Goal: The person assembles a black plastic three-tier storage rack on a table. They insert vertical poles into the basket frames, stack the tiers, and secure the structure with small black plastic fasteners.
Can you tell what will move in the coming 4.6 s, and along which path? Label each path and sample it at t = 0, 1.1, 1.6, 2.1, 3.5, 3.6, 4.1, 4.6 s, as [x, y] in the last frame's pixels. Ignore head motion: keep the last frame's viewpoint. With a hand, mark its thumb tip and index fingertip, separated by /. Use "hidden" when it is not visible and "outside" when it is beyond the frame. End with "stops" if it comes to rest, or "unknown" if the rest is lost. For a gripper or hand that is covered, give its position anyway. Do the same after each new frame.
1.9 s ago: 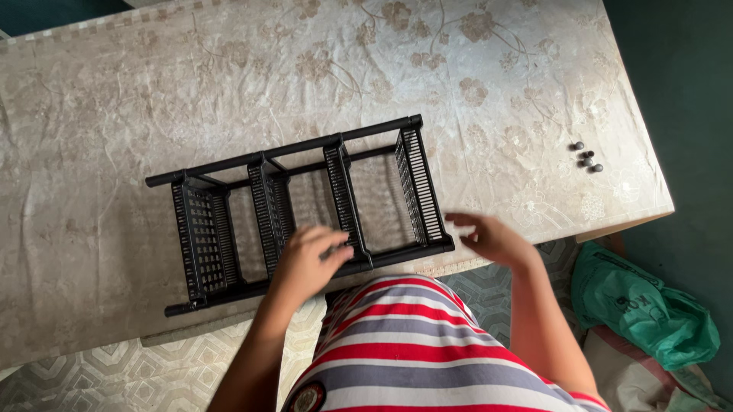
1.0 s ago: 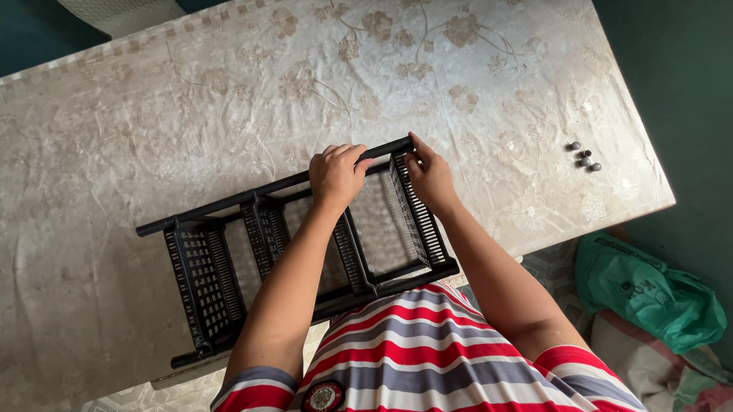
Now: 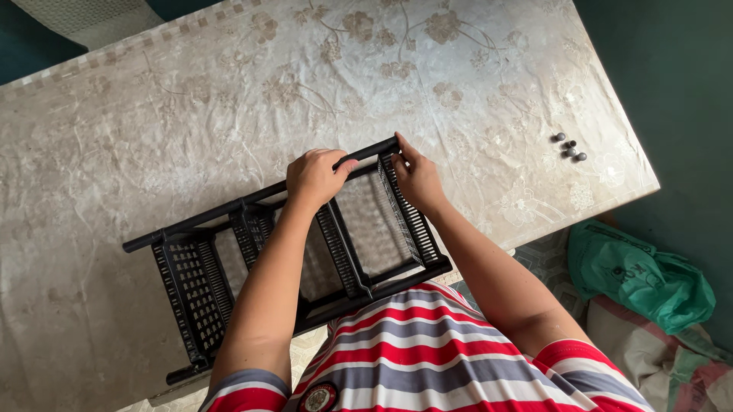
black plastic tiered rack: [292, 261] [294, 260] [295, 260] [298, 259] [300, 221] [308, 198] [319, 165] [308, 199]
left hand: [357, 162]/[347, 157] [358, 163]/[347, 158] [356, 159]/[348, 165] [362, 164]/[351, 158] [264, 250]/[242, 224] [254, 244]/[234, 215] [292, 207]/[295, 180] [118, 277]/[87, 226]
right hand: [397, 159]/[400, 134] [398, 161]/[400, 136] [399, 161]/[402, 135] [400, 160]/[403, 133] [490, 191]/[437, 171] [572, 188]/[507, 150] [492, 267]/[479, 217] [454, 270]/[430, 249]

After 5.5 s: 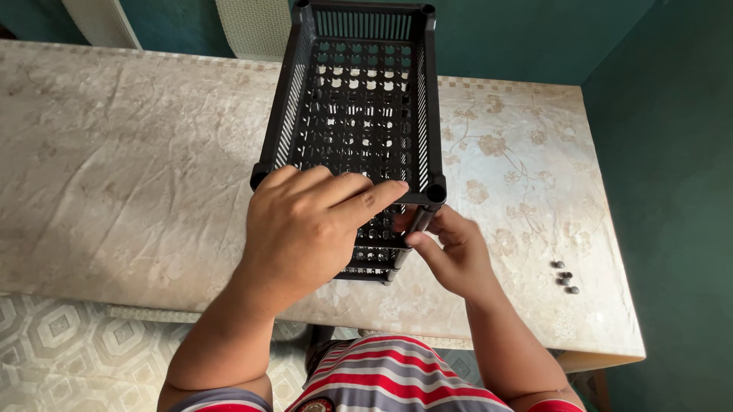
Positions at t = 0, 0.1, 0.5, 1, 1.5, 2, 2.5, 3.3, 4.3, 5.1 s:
black plastic tiered rack: [355, 137] [362, 139] [394, 142] [433, 156] [400, 132] [389, 131] [387, 139] [405, 155] stops
left hand: [361, 199]/[399, 187] [367, 201]/[407, 187] [399, 194]/[443, 185] [388, 199]/[388, 163] [450, 234]/[459, 200] [413, 232]/[430, 219] [408, 241]/[423, 225] [362, 170]/[373, 130] [316, 211]/[344, 198] [350, 234]/[370, 203]
right hand: [412, 239]/[408, 217] [421, 239]/[412, 215] [438, 237]/[439, 218] [455, 250]/[463, 236] [493, 224]/[502, 208] [392, 258]/[395, 244] [387, 260]/[397, 252] [432, 239]/[439, 226] [323, 245]/[333, 238] [353, 251]/[363, 230]

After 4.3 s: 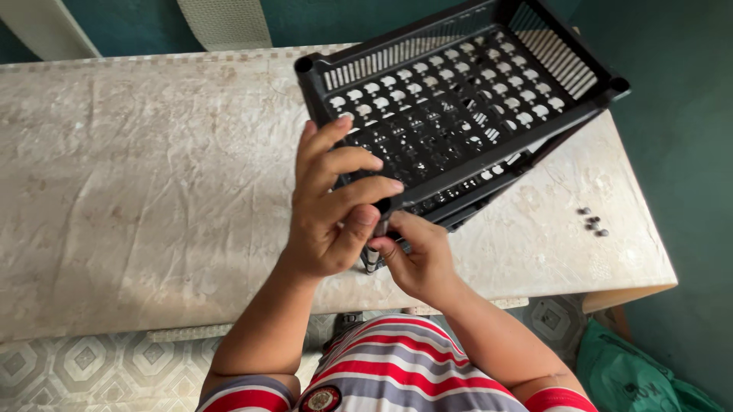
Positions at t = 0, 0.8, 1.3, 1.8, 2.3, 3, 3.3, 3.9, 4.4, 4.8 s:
black plastic tiered rack: [447, 132] [444, 125] [421, 117] [426, 127] [431, 135] [441, 138] [442, 136] [446, 123] [450, 135] [423, 144]
left hand: [376, 212]/[395, 189] [419, 229]/[430, 189] [377, 197]/[371, 156] [384, 198]/[378, 163] [390, 199]/[384, 166] [355, 240]/[342, 205] [385, 258]/[374, 229] [422, 256]/[440, 202] [418, 245]/[453, 213] [320, 174]/[308, 129]
right hand: [370, 241]/[378, 230] [399, 239]/[405, 215] [505, 205]/[490, 178] [487, 214]/[484, 193] [481, 207]/[490, 190] [374, 246]/[386, 225] [378, 254]/[387, 234] [408, 250]/[399, 229] [402, 253]/[407, 246] [436, 260]/[437, 236]

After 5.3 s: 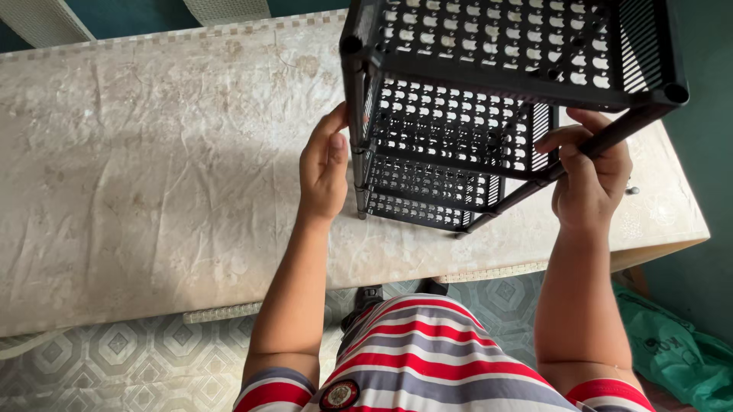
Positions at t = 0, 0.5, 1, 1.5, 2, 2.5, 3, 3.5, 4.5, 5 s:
black plastic tiered rack: [481, 109] [488, 107] [479, 117] [466, 127] [471, 128] [474, 118] [425, 176] [424, 192] [447, 188] [446, 185]
left hand: [339, 140]/[355, 115] [349, 154]/[369, 153] [353, 158]/[364, 149] [352, 165]/[355, 148] [375, 184]/[375, 176] [373, 129]/[366, 122] [403, 130]/[395, 126] [406, 138]/[399, 130] [359, 155]/[324, 144] [366, 161]/[332, 141]
right hand: [568, 151]/[573, 120] [569, 164]/[583, 141] [566, 173]/[563, 159] [531, 183]/[537, 162] [527, 193]/[524, 177] [503, 205]/[505, 192] [495, 238]/[473, 236] [463, 255]/[450, 251] [529, 149]/[562, 122] [532, 150]/[558, 126]

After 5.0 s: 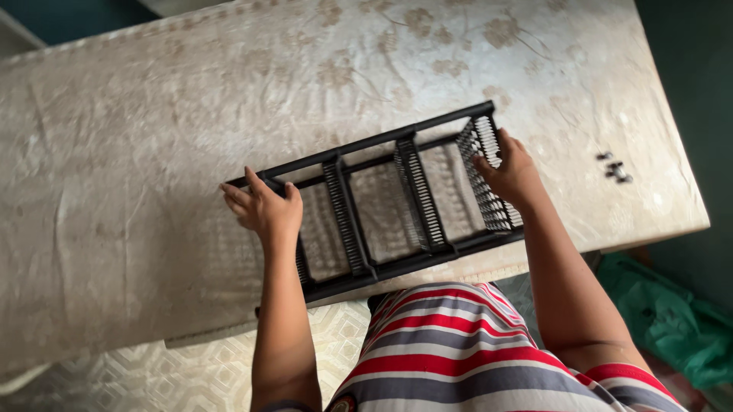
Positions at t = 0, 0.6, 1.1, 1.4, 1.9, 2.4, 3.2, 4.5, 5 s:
black plastic tiered rack: [378, 208] [373, 233] [391, 231] [391, 231] [378, 234] [374, 236] stops
small black plastic cap: [604, 156] [604, 156] [583, 192] [520, 267] [518, 270] [520, 270] [530, 268] [520, 265] [531, 268]
left hand: [290, 184]/[248, 165] [500, 248]/[495, 217] [503, 256]/[492, 231] [511, 287]/[518, 261] [510, 280]/[504, 260] [504, 279]/[502, 256] [505, 275]/[503, 250] [502, 277]/[508, 249] [505, 282]/[510, 249]
right hand: [472, 158]/[503, 127] [557, 192]/[562, 180] [568, 199]/[566, 188] [507, 269]/[494, 258] [506, 272]/[493, 263] [508, 274]/[497, 264] [511, 272]/[509, 261] [506, 265]/[504, 263] [517, 275]/[516, 262]

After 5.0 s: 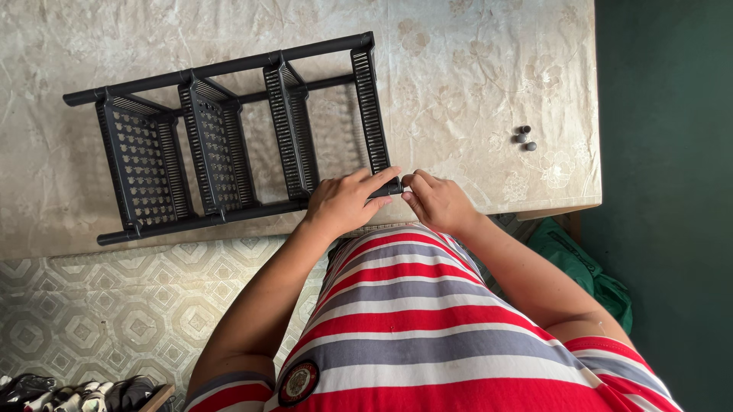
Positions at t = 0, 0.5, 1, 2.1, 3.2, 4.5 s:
black plastic tiered rack: [238, 142] [243, 143] [244, 142] [243, 124] outside outside
small black plastic cap: [402, 184] [404, 184] [403, 189] [391, 166] [127, 76] [177, 69]
small black plastic cap: [529, 147] [529, 147] [529, 147] [529, 147] [529, 147] [525, 85]
left hand: [388, 202]/[396, 169] [393, 201]/[401, 169] [391, 205]/[376, 146] [298, 117]/[254, 78] outside [395, 172]/[394, 156]
right hand: [405, 196]/[407, 184] [404, 189]/[409, 194] [404, 186]/[392, 188] [372, 97]/[377, 65] [492, 29]/[479, 2] [517, 87]/[523, 73]

